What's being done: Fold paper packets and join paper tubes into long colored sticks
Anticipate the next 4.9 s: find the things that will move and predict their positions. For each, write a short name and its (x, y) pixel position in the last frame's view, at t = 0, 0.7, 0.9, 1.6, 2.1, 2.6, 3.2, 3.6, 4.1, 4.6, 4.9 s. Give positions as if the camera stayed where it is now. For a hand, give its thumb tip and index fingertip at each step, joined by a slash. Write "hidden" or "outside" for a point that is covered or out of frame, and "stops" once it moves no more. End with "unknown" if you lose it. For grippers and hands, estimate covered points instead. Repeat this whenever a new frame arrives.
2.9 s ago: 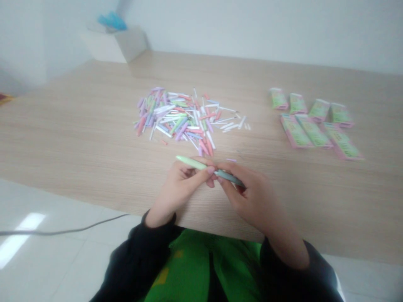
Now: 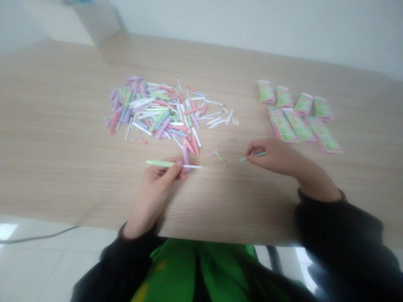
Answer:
light green tapered pen barrel: (161, 164) (161, 164) (161, 165) (160, 164) (158, 166) (158, 166) (157, 165) (157, 165) (176, 163) (159, 157) (152, 157)
teal pen upper barrel: (254, 156) (259, 154) (250, 158) (251, 137) (245, 136) stops
white pen refill: (191, 166) (191, 167) (191, 166) (190, 167) (189, 168) (188, 168) (189, 166) (188, 166) (203, 169) (201, 167) (205, 166)
left hand: (185, 161)/(185, 168) (183, 162)/(184, 169) (182, 162)/(183, 168) (181, 163)/(181, 170) (180, 164)/(179, 172) (180, 164)/(181, 172) (180, 162)/(180, 173) (180, 162)/(181, 168) (198, 163)/(199, 178) (182, 151)/(189, 159) (179, 152)/(184, 160)
right hand: (247, 158)/(245, 161) (251, 158)/(251, 159) (250, 160)/(246, 160) (249, 144)/(243, 143) (259, 125)/(257, 122) (262, 123)/(260, 115) (248, 122)/(242, 122) (253, 120)/(247, 114) (207, 175)/(201, 176) (213, 173)/(212, 176) (216, 172)/(215, 175)

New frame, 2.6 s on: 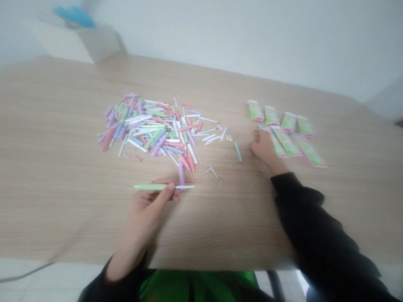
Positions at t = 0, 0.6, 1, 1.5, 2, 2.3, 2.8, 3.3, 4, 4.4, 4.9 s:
light green tapered pen barrel: (152, 187) (151, 186) (151, 185) (172, 184) (154, 179) (148, 180) (132, 182) (155, 182) (175, 190) (172, 190) (176, 190)
white pen refill: (184, 187) (184, 185) (184, 185) (199, 189) (197, 186) (201, 185) (202, 182) (198, 191) (201, 197) (201, 198) (202, 201)
left hand: (175, 183)/(176, 192) (176, 181)/(176, 193) (175, 182)/(177, 188) (194, 184)/(195, 198) (178, 173)/(185, 179) (175, 175)/(180, 181) (156, 176)/(167, 171) (174, 176)/(185, 176) (197, 188)/(198, 212) (195, 187)/(200, 197) (198, 190)/(202, 211)
right hand: (253, 139)/(251, 132) (240, 138)/(235, 138) (245, 137)/(239, 132) (203, 196)/(197, 196) (208, 192)/(208, 194) (212, 191)/(211, 194) (215, 190)/(214, 192) (213, 197)/(211, 199) (209, 199)/(210, 208) (205, 201)/(208, 195) (205, 205)/(213, 218)

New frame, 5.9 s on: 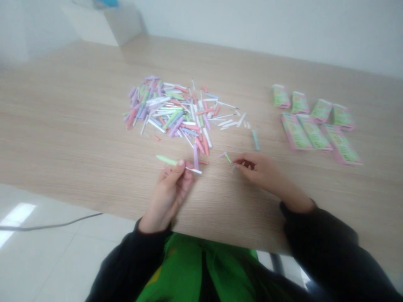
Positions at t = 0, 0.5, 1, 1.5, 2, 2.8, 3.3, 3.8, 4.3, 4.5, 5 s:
light green tapered pen barrel: (168, 160) (171, 158) (179, 160) (176, 161) (193, 165) (185, 163) (189, 166) (192, 167) (193, 167) (202, 170) (196, 168)
white pen refill: (195, 170) (194, 173) (202, 177) (201, 176) (213, 187) (208, 184) (210, 189) (210, 191) (208, 193) (212, 195) (211, 195)
small pale green pen plunger: (228, 159) (228, 159) (228, 159) hidden hidden (210, 169) (214, 173) (215, 175) (215, 176) (220, 178) (213, 180)
left hand: (189, 161)/(190, 166) (192, 158)/(189, 169) (201, 159)/(198, 173) (197, 157)/(195, 174) (210, 167)/(210, 186) (205, 167)/(206, 184) (207, 172)/(208, 189) (208, 174)/(208, 190) (207, 177)/(205, 193) (214, 179)/(212, 193) (211, 179)/(199, 195)
right hand: (238, 166)/(232, 164) (234, 171)/(230, 176) (237, 156)/(230, 157) (226, 155)/(225, 159) (213, 171)/(209, 176) (226, 167)/(223, 151) (223, 176)/(220, 176) (224, 176)/(221, 177) (224, 177)/(221, 178) (221, 180)/(216, 183) (211, 184)/(207, 173)

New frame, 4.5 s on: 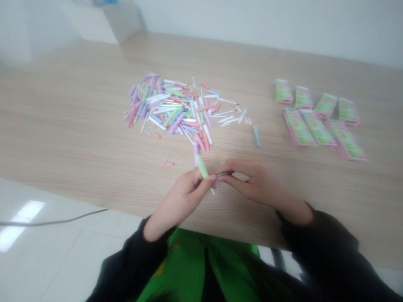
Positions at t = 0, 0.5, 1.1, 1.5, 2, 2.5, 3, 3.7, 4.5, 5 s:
light green tapered pen barrel: (202, 166) (196, 164) (184, 161) (156, 154) (155, 155) (162, 158) (162, 158) (162, 158) (132, 151) (108, 146)
white pen refill: (212, 191) (211, 191) (204, 188) (183, 177) (181, 176) (186, 179) (186, 179) (186, 179) (162, 168) (141, 160)
small pale green pen plunger: (220, 174) (210, 176) (201, 171) (180, 160) (182, 161) (187, 163) (187, 162) (188, 163) (165, 153) (147, 149)
left hand: (215, 175)/(213, 189) (212, 175)/(199, 191) (201, 170)/(191, 190) (182, 158)/(172, 179) (177, 159)/(171, 179) (181, 161)/(177, 181) (180, 161)/(178, 180) (178, 162)/(179, 178) (152, 152)/(153, 171) (126, 144)/(136, 163)
right hand: (221, 176)/(216, 179) (212, 180)/(207, 169) (354, 216)/(353, 220) (269, 165)/(267, 166) (229, 145)/(226, 147) (232, 149)/(227, 149) (242, 138)/(237, 136) (240, 138)/(237, 136) (244, 128)/(234, 126) (199, 109)/(190, 114)

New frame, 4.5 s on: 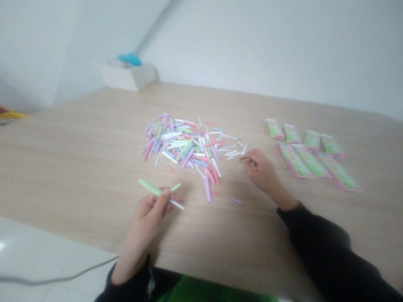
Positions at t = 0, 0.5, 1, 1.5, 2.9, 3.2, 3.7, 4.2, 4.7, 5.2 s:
light green tapered pen barrel: (151, 188) (128, 184) (129, 188) (130, 188) (176, 184) (175, 184) (174, 186) (177, 186) (182, 188) (193, 194)
white pen refill: (178, 205) (157, 196) (155, 198) (155, 199) (198, 203) (197, 202) (196, 204) (199, 205) (203, 208) (217, 219)
small pale green pen plunger: (176, 187) (154, 181) (153, 183) (154, 183) (199, 185) (197, 185) (196, 186) (199, 188) (203, 190) (219, 199)
green pen upper barrel: hidden hidden hidden hidden (226, 167) (234, 165) (248, 170) (254, 191) (261, 192) (264, 185)
left hand: (170, 189)/(168, 208) (146, 182)/(150, 199) (145, 184)/(153, 202) (146, 184)/(153, 203) (192, 188)/(191, 201) (190, 189)/(190, 202) (190, 190)/(190, 204) (193, 191)/(192, 206) (198, 193)/(195, 209) (212, 201)/(209, 221)
right hand: (248, 163)/(239, 161) (207, 145)/(199, 149) (187, 140)/(184, 145) (186, 139)/(188, 145) (229, 170)/(223, 167) (231, 168)/(230, 167) (245, 169)/(244, 169) (254, 192)/(254, 195) (260, 193)/(261, 193) (258, 200)/(263, 186)

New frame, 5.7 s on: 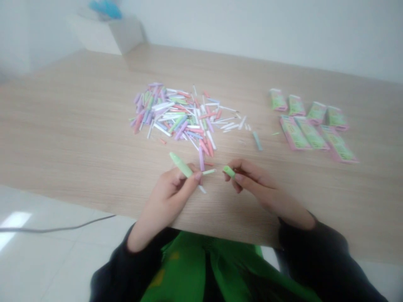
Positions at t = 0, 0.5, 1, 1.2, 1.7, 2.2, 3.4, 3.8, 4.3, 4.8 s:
light green tapered pen barrel: (181, 164) (191, 171) (211, 176) (212, 171) (193, 139) (197, 135) (208, 153) (212, 153) (214, 159) (214, 161)
white pen refill: (202, 189) (202, 196) (206, 196) (208, 197) (207, 171) (217, 167) hidden hidden hidden hidden
small pale green pen plunger: (209, 171) (213, 180) hidden hidden hidden hidden hidden hidden hidden hidden
green pen upper barrel: (229, 172) (234, 180) (230, 187) (228, 182) (237, 173) (227, 178) (228, 173) (232, 174) (238, 177) (233, 176)
left hand: (201, 174)/(196, 193) (206, 181)/(198, 199) (221, 188)/(215, 199) (224, 185)/(217, 196) (211, 152)/(197, 171) (219, 145)/(213, 166) (224, 159)/(241, 155) (227, 159)/(243, 165) (232, 166)/(243, 156) (229, 168)/(239, 157)
right hand: (233, 175)/(227, 178) (234, 185)/(225, 185) (230, 192)/(220, 194) (228, 188)/(221, 190) (235, 168)/(232, 170) (225, 184)/(224, 186) (228, 179)/(226, 183) (230, 178)/(230, 185) (226, 178)/(234, 176) (227, 179)/(231, 181)

